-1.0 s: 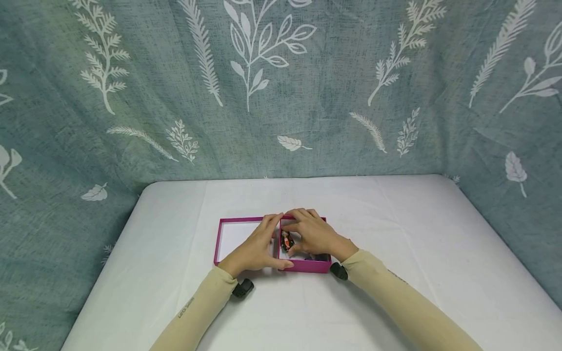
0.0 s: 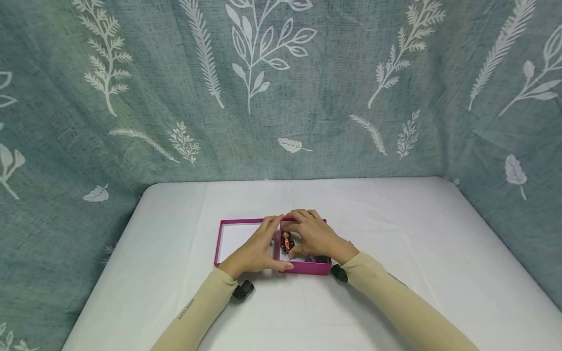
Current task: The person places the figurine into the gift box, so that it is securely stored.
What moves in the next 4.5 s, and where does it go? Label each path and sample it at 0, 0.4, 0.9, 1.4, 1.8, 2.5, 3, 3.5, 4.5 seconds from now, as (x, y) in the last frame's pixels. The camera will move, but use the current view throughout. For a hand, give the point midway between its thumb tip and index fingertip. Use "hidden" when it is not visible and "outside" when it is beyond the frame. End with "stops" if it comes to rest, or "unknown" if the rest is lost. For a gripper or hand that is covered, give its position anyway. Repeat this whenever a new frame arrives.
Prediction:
right hand: (293, 242) (292, 242) (296, 238) (322, 241) (351, 244) (355, 252) (350, 249) (352, 250) (359, 254)

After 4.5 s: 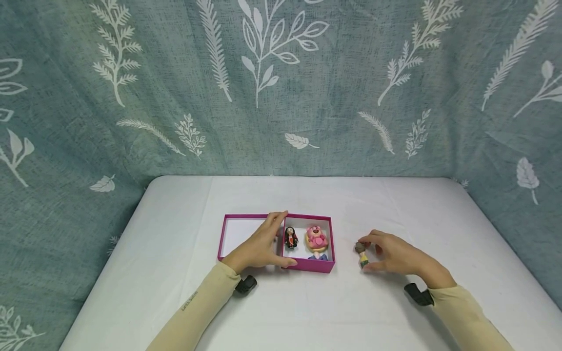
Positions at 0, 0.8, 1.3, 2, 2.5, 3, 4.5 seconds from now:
brown-haired figurine in a yellow shirt: (362, 254) (356, 242) (348, 236) (322, 236) (314, 238) (304, 239) (302, 247)
right hand: (364, 253) (359, 242) (351, 237) (325, 237) (317, 239) (308, 240) (309, 245)

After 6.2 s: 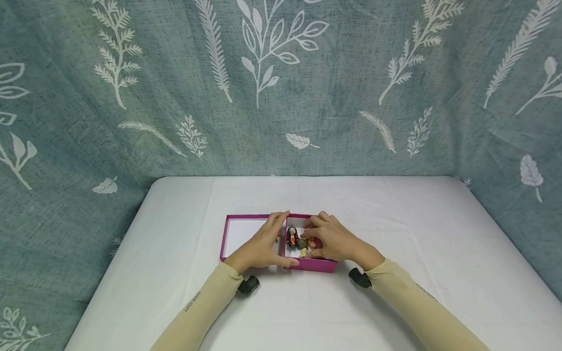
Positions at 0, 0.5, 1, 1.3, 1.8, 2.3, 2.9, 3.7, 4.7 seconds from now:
left hand: (301, 233) (301, 233) (301, 233) (300, 233) (296, 228) (266, 225) (233, 229) (240, 234) (239, 232)
right hand: (311, 246) (310, 246) (310, 245) (308, 245) (304, 241) (284, 243) (270, 248) (274, 242) (274, 245)

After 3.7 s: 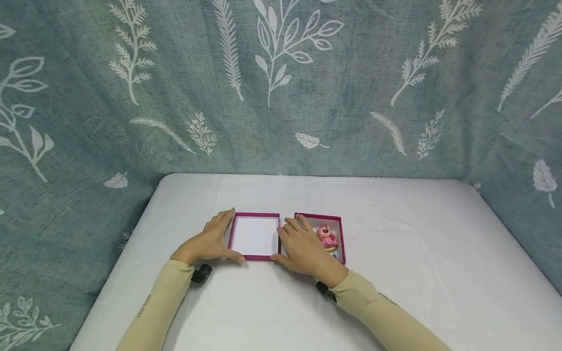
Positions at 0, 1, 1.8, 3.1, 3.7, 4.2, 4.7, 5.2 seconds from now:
magenta gift box lid with white lining: (255, 237) (254, 235) (266, 222) (307, 220) (307, 211) (309, 208) (308, 199) (311, 196)
left hand: (248, 232) (248, 230) (257, 218) (297, 218) (297, 214) (297, 213) (296, 209) (293, 210)
right hand: (282, 241) (282, 244) (295, 231) (336, 229) (335, 220) (336, 216) (337, 213) (342, 206)

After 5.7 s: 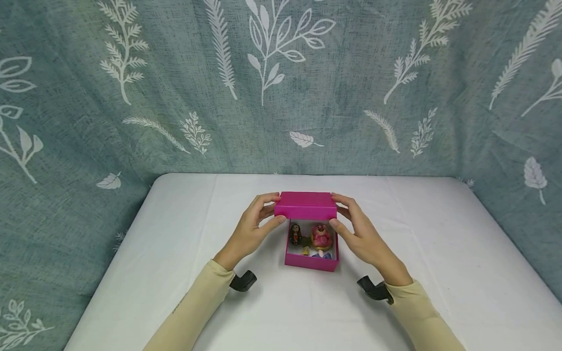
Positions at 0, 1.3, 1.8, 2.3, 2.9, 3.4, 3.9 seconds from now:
magenta gift box lid with white lining: (306, 206) (309, 221) (311, 228) (312, 234) stops
left hand: (290, 208) (296, 223) (298, 230) (300, 236) (303, 238) stops
right hand: (335, 208) (331, 219) unknown

